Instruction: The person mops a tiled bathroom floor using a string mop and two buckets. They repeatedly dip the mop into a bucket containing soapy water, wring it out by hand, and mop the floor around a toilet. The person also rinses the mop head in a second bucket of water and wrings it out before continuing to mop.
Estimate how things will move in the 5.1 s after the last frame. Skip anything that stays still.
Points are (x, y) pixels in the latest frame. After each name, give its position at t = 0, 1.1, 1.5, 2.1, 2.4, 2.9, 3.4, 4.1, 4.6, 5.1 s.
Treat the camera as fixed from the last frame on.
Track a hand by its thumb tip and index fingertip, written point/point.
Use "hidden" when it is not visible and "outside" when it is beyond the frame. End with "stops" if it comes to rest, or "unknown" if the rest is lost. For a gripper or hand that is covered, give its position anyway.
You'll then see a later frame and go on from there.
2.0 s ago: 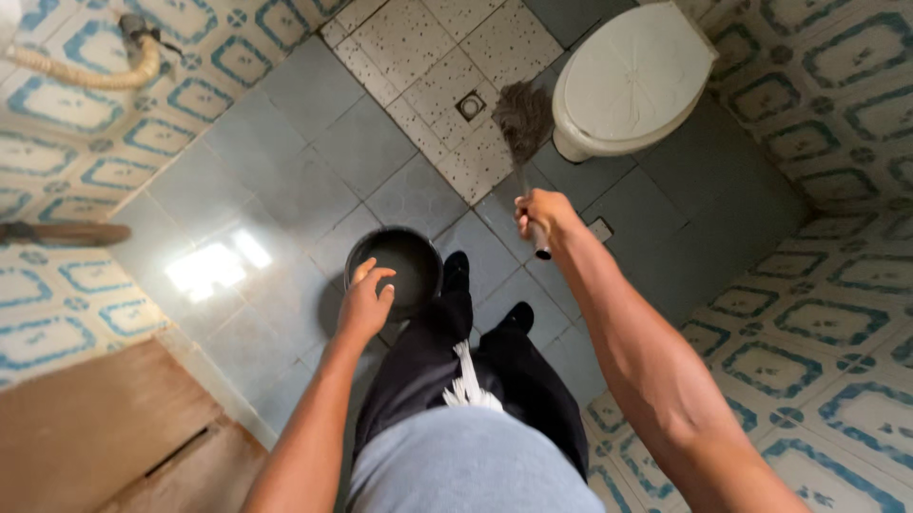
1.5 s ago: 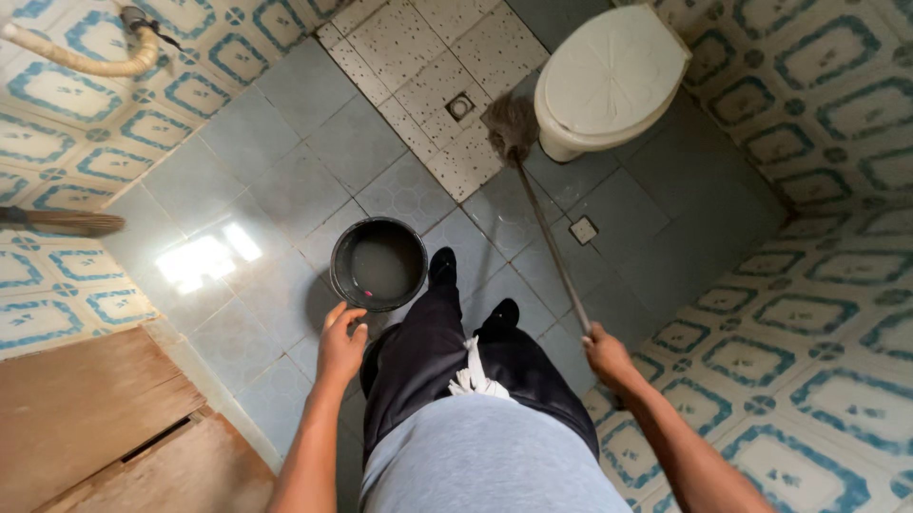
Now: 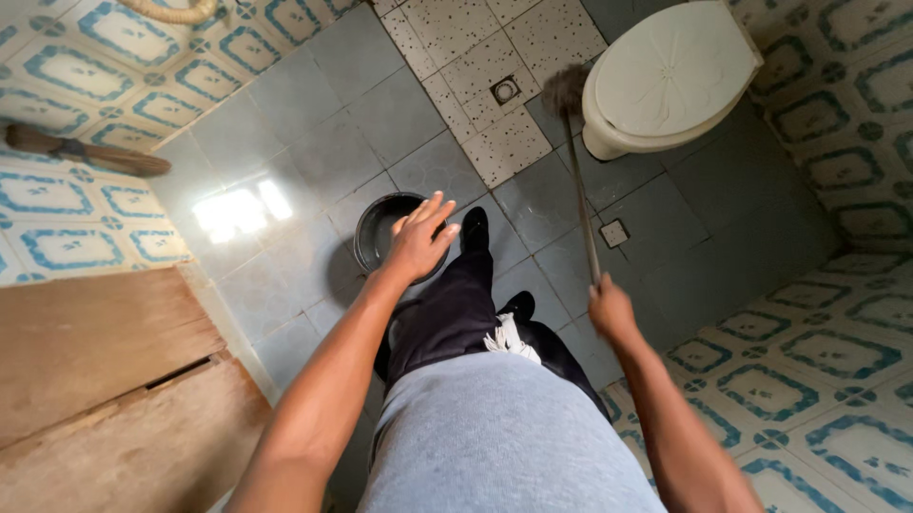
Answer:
string mop with metal handle: (579, 182) (580, 96) (567, 214) (544, 40) outside (571, 1) outside outside (566, 15) outside
left hand: (455, 229)/(451, 202) (427, 176)/(426, 157) (437, 227)/(436, 209) (443, 125)/(442, 115) (452, 48)/(451, 38) (467, 33)/(467, 25) (403, 78)/(401, 74) (466, 23)/(467, 11) (406, 90)/(404, 85) (413, 68)/(412, 64)
right hand: (589, 284)/(598, 279) (590, 201)/(603, 177) (596, 357)/(604, 327) (578, 123)/(582, 104) (569, 88)/(579, 73) (555, 94)/(558, 95) (578, 24)/outside (562, 35)/(557, 44) (496, 94)/(492, 101) (526, 61)/(532, 59)

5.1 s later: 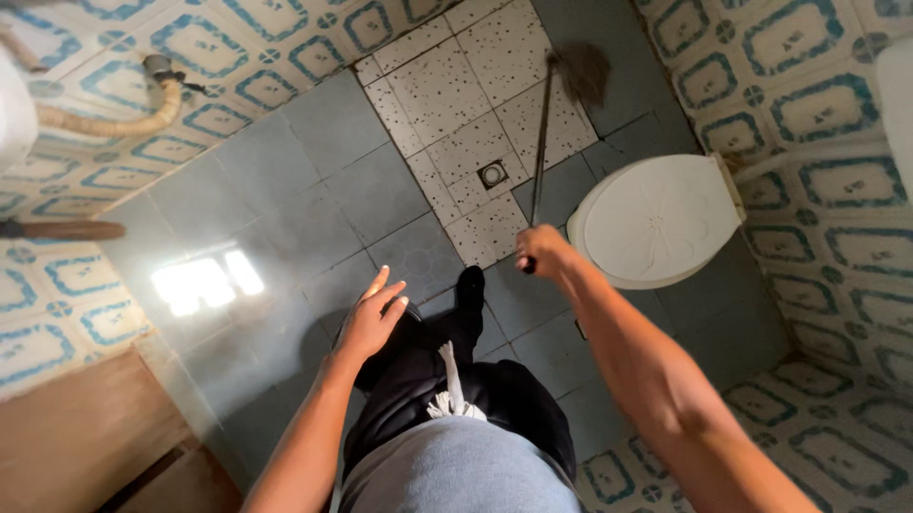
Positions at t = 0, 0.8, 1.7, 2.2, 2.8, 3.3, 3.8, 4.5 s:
string mop with metal handle: (542, 150) (553, 271) (588, 319) (611, 367) (598, 435) (586, 482) outside (403, 426)
left hand: (404, 301)/(402, 283) (490, 376)/(487, 353) (548, 455)/(545, 429) (659, 430)/(663, 421) (640, 449)/(638, 447) (554, 473)/(552, 467) outside (396, 499)/(391, 492)
right hand: (519, 242)/(525, 244) (561, 346)/(559, 367) (639, 407)/(649, 413) outside (716, 502)/(725, 494) (696, 499)/(698, 490) outside (420, 428)/(418, 418)

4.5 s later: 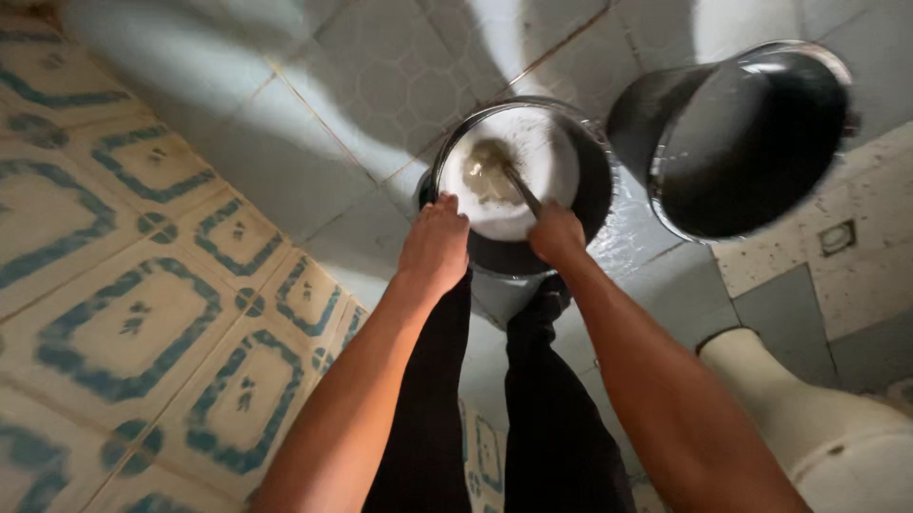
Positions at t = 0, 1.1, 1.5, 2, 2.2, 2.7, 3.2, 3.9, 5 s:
string mop with metal handle: (521, 188) (509, 203) (524, 212) (539, 232) (553, 245) (550, 244) (552, 274) (551, 279) (524, 251)
left hand: (455, 243)/(459, 225) (480, 231)/(480, 222) (462, 169)/(479, 179) (528, 184)/(537, 184) (542, 183)/(549, 187) (506, 172)/(506, 190) (492, 175)/(525, 172) (532, 169)/(537, 178) (545, 152)/(531, 166)
right hand: (537, 228)/(546, 216) (509, 217)/(514, 208) (562, 250)/(566, 280) (579, 236)/(551, 271) (585, 186)/(532, 206) (542, 248)/(521, 232) (552, 310)/(521, 281) (549, 306)/(531, 284) (498, 264)/(512, 259)

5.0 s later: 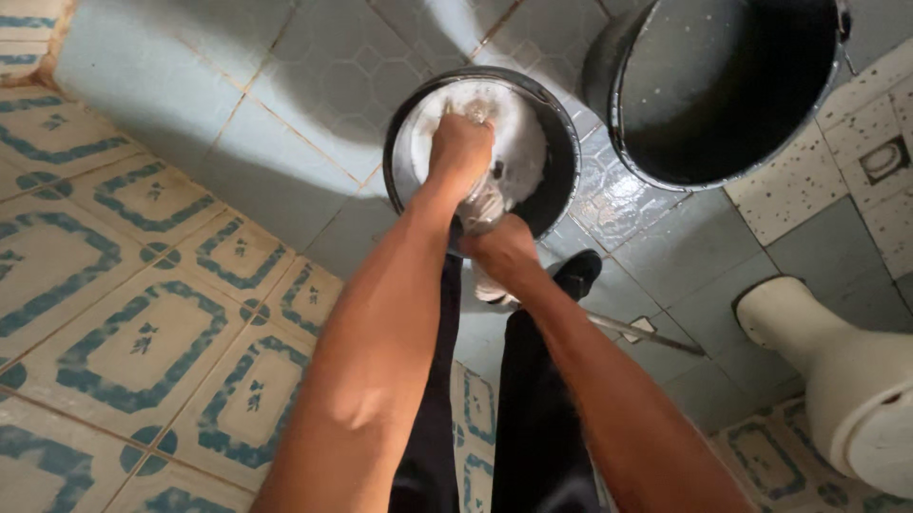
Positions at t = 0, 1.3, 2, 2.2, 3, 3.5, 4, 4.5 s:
string mop with metal handle: (488, 228) (544, 203) (708, 206) (688, 94) (701, 191) (759, 188) (673, 192) (753, 141)
left hand: (492, 125)/(484, 141) (440, 75)/(443, 68) (641, 131)/(637, 107) (629, 156)/(630, 109) (632, 154)/(632, 123) (633, 150)/(629, 138) (627, 157)/(630, 138) (683, 64)/(682, 84)
right hand: (460, 245)/(478, 238) (549, 247)/(581, 248) (685, 120)/(697, 108) (648, 88)/(663, 84) (671, 102)/(676, 82) (730, 108)/(739, 79) (646, 79)/(644, 77) (787, 105)/(739, 144)

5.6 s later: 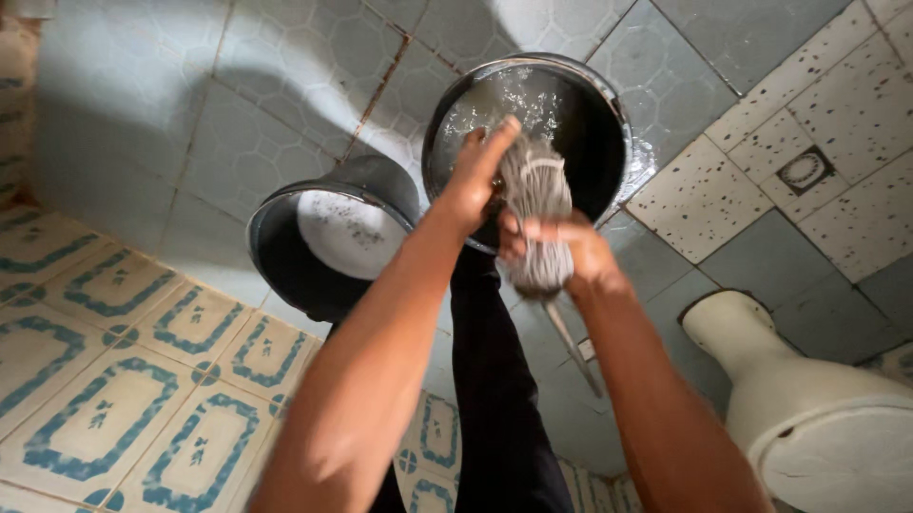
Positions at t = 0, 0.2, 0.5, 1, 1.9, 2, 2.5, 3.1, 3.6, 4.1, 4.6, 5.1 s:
string mop with metal handle: (542, 242) (566, 264) (562, 263) (527, 232) (562, 248) (556, 238) (555, 289) (561, 332) (607, 362) outside outside outside
left hand: (510, 122)/(520, 142) (477, 117)/(542, 118) (515, 160)/(546, 140) (547, 154)/(523, 103) (603, 141)/(592, 149) (611, 132)/(598, 148) (607, 149)/(597, 149) (593, 172)/(586, 177) (524, 60)/(519, 43) outside/(554, 470) outside outside/(711, 455)
right hand: (536, 225)/(516, 203) (573, 299)/(539, 280) (555, 298)/(526, 266) (525, 257)/(507, 241) (536, 281)/(529, 256) (530, 265)/(523, 250) (506, 226)/(501, 218) (461, 233)/(472, 206) (585, 439)/(639, 407) outside outside outside

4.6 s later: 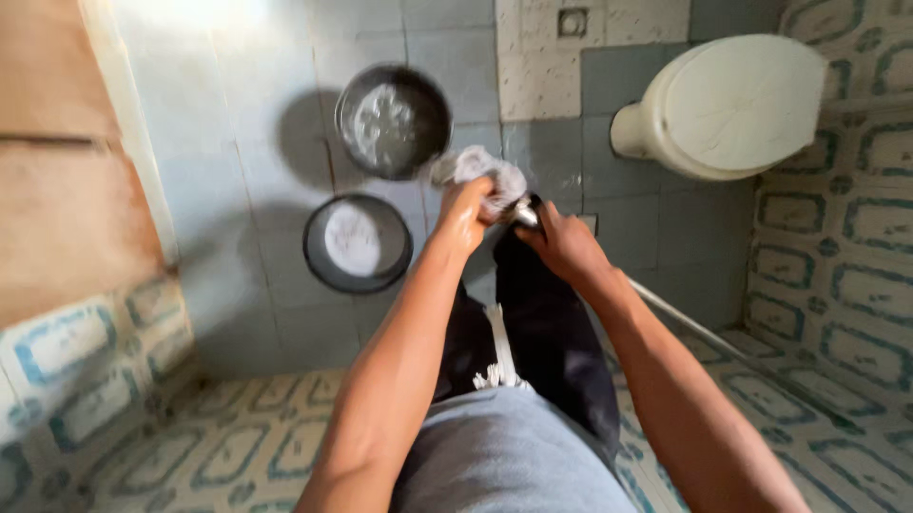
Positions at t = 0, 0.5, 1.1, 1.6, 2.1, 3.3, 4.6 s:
string mop with metal handle: (599, 265) (673, 232) (662, 193) (652, 192) (671, 141) (645, 138) outside
left hand: (489, 183)/(493, 175) (524, 125)/(505, 121) (615, 121)/(608, 123) (572, 71)/(568, 77) (557, 43)/(554, 53) (586, 199)/(621, 189) (551, 38)/(553, 25)
right hand: (525, 235)/(550, 228) (686, 256)/(700, 263) (675, 243)/(675, 246) (644, 195)/(639, 205) (670, 189)/(667, 188) (586, 224)/(584, 229) (695, 90)/(695, 99)

